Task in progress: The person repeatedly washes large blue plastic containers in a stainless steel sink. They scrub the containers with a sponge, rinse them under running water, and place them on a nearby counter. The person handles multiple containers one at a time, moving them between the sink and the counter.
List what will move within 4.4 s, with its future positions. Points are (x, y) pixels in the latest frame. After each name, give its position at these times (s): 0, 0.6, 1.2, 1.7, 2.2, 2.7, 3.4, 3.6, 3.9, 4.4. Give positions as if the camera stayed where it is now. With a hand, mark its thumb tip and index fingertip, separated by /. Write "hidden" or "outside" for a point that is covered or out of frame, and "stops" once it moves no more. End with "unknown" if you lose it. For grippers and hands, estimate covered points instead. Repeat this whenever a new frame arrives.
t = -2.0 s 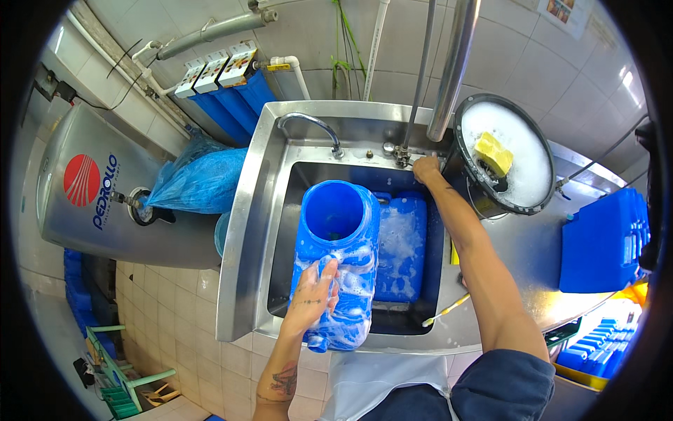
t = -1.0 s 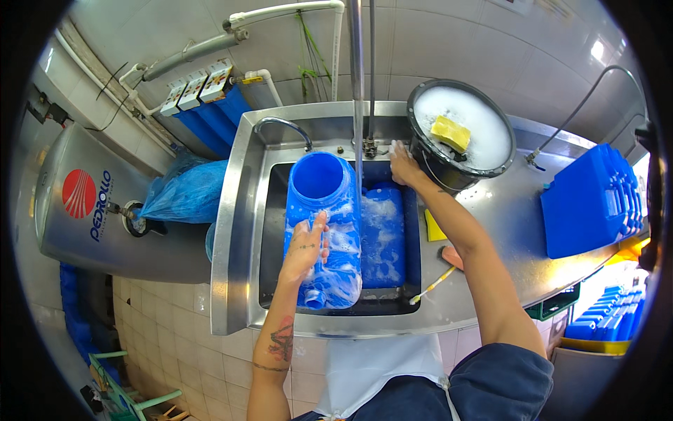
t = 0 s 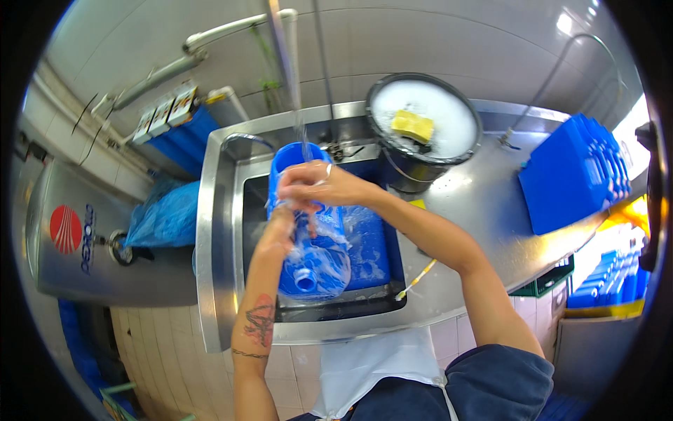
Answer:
open blue plastic jerrycan: (312, 229) (315, 229) (302, 250) (299, 244) (305, 230) (309, 218) (323, 209) (323, 212) (313, 219) (297, 216)
left hand: (302, 199)/(308, 205) (292, 187)/(298, 212) (270, 250)/(272, 274) (270, 238)/(274, 263) (284, 212)/(289, 240) (302, 185)/(313, 205) (302, 162)/(310, 163) (287, 159)/(294, 160) (279, 158)/(283, 159) (271, 167)/(270, 176)
right hand: (284, 192)/(286, 198) (288, 162)/(289, 156) (352, 167)/(351, 154) (351, 161)/(351, 156) (349, 159)/(349, 155) (310, 158)/(311, 157) (301, 179)/(297, 178) (295, 176)/(291, 174) (294, 168)/(290, 164) (319, 155)/(307, 155)

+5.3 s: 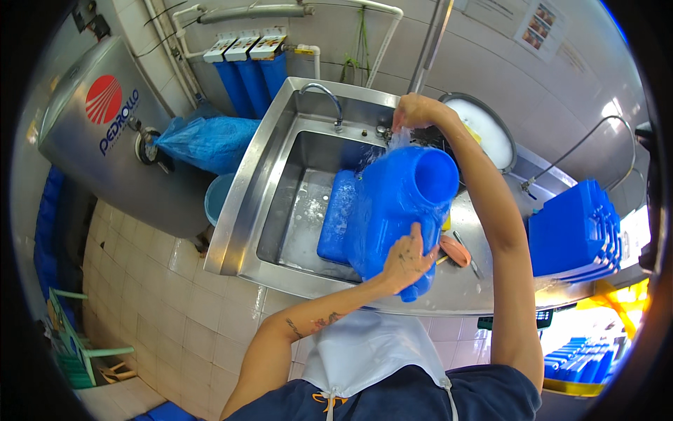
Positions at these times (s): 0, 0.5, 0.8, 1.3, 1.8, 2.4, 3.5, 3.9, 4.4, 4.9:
open blue plastic jerrycan: (397, 216) (404, 232) (394, 215) (379, 194) (367, 202) (375, 204) (364, 198) (357, 200) (370, 207) (372, 200)
left hand: (434, 249)/(416, 229) (444, 284)/(454, 266) (443, 242)/(426, 229) (397, 170)/(396, 178) (374, 175)/(370, 195) (386, 179)/(381, 198) (361, 164)/(357, 185) (352, 172)/(349, 194) (373, 192)/(368, 213) (379, 192)/(369, 213)
right hand: (402, 131)/(398, 129) (393, 137)/(388, 137) (398, 136)/(393, 136) (400, 129)/(396, 126) (389, 114)/(380, 115) (407, 134)/(407, 131) (388, 134)/(381, 136) (378, 125)/(370, 126) (389, 114)/(385, 112) (403, 155)/(405, 144)

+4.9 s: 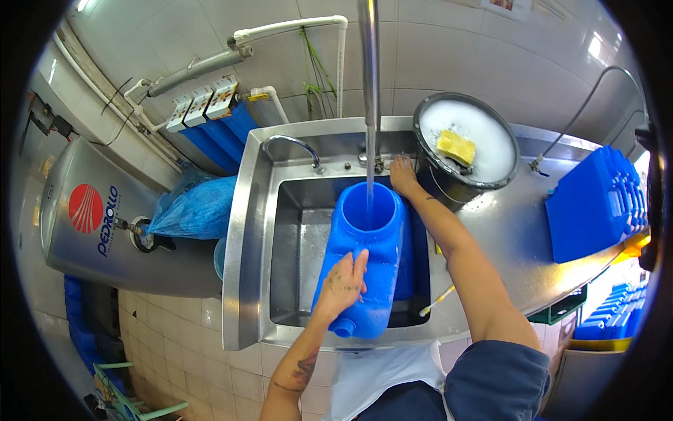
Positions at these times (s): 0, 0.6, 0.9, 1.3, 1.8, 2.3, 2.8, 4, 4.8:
open blue plastic jerrycan: (361, 260) (358, 261) (359, 261) (359, 261) (360, 261) (355, 262) (365, 267) outside outside
small metal faucet handle: (393, 162) (380, 160) (380, 159) (381, 159) (380, 158) (382, 166) (402, 176) hidden hidden
left hand: (365, 253)/(362, 272) (361, 255)/(358, 276) (362, 255)/(360, 274) (362, 255)/(359, 274) (362, 254)/(360, 273) (360, 256)/(357, 274) (363, 252)/(363, 258) outside outside
right hand: (392, 175)/(391, 162) (370, 169)/(373, 165) (375, 176)/(378, 167) (377, 177)/(380, 168) (377, 177)/(379, 167) (383, 179)/(385, 177) (407, 259)/(401, 258) unknown

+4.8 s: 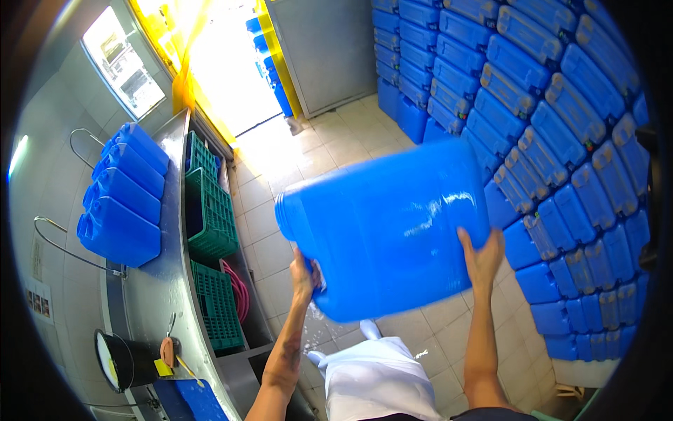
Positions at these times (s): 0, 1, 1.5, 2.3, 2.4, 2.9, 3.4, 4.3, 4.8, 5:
open blue plastic jerrycan: (387, 232) (332, 168) (315, 155) (247, 212) (230, 234) (154, 386) outside outside outside outside
left hand: (292, 248)/(310, 269) (323, 292)/(339, 295) (332, 286)/(346, 287) (300, 326)/(311, 322) (293, 335)/(303, 330) (219, 408)/(224, 397) outside outside outside outside
right hand: (456, 234)/(480, 238) (349, 282)/(408, 165) (336, 272)/(332, 218) (221, 371)/(196, 337) (214, 364)/(185, 336) outside/(115, 386) (156, 408)/(161, 391) (176, 401)/(172, 398) (168, 404)/(166, 402) (167, 405)/(167, 402)

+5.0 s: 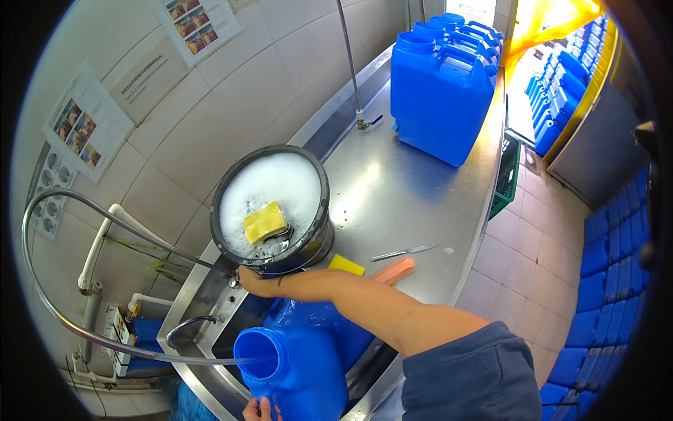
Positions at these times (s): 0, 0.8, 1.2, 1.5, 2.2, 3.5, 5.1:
open blue plastic jerrycan: (294, 376) (299, 370) (299, 365) (298, 364) (302, 375) (569, 383) hidden
small metal faucet handle: (241, 274) (241, 277) (246, 273) (250, 280) (255, 277) hidden hidden
left hand: (266, 397)/(276, 404) (265, 398)/(273, 407) (265, 394)/(273, 398) (267, 396)/(275, 402) outside (510, 378)/(517, 384) (613, 308)/(617, 299)
right hand: (245, 281)/(247, 276) (255, 297)/(257, 293) (255, 295)/(257, 290) (255, 298)/(258, 292) (328, 319)/(327, 310) unknown

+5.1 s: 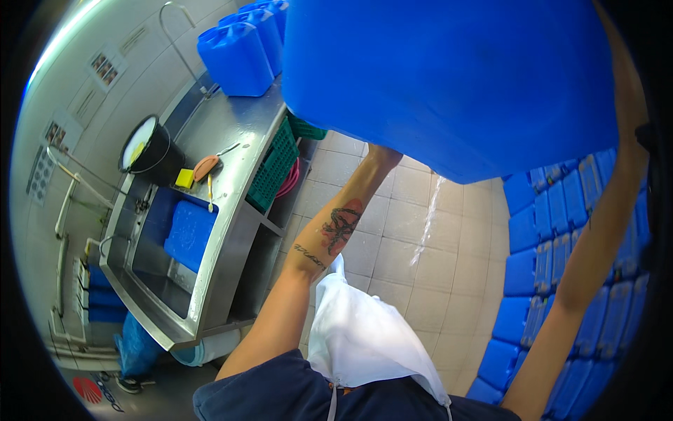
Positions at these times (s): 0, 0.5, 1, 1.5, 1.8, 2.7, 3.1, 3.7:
open blue plastic jerrycan: (447, 79) (320, 23) (279, 56) (241, 136) (211, 135) hidden hidden hidden
left hand: (379, 112)/(400, 107) (280, 110)/(296, 108) (234, 141)/(244, 135) (188, 89)/(202, 90) (196, 62)/(203, 68) unknown
right hand: (557, 33)/(587, 11) outside (285, 9)/outside (300, 86)/(298, 102) (345, 87)/(345, 94) (426, 110)/(428, 117) (421, 65)/(421, 68) (437, 36)/(440, 49)

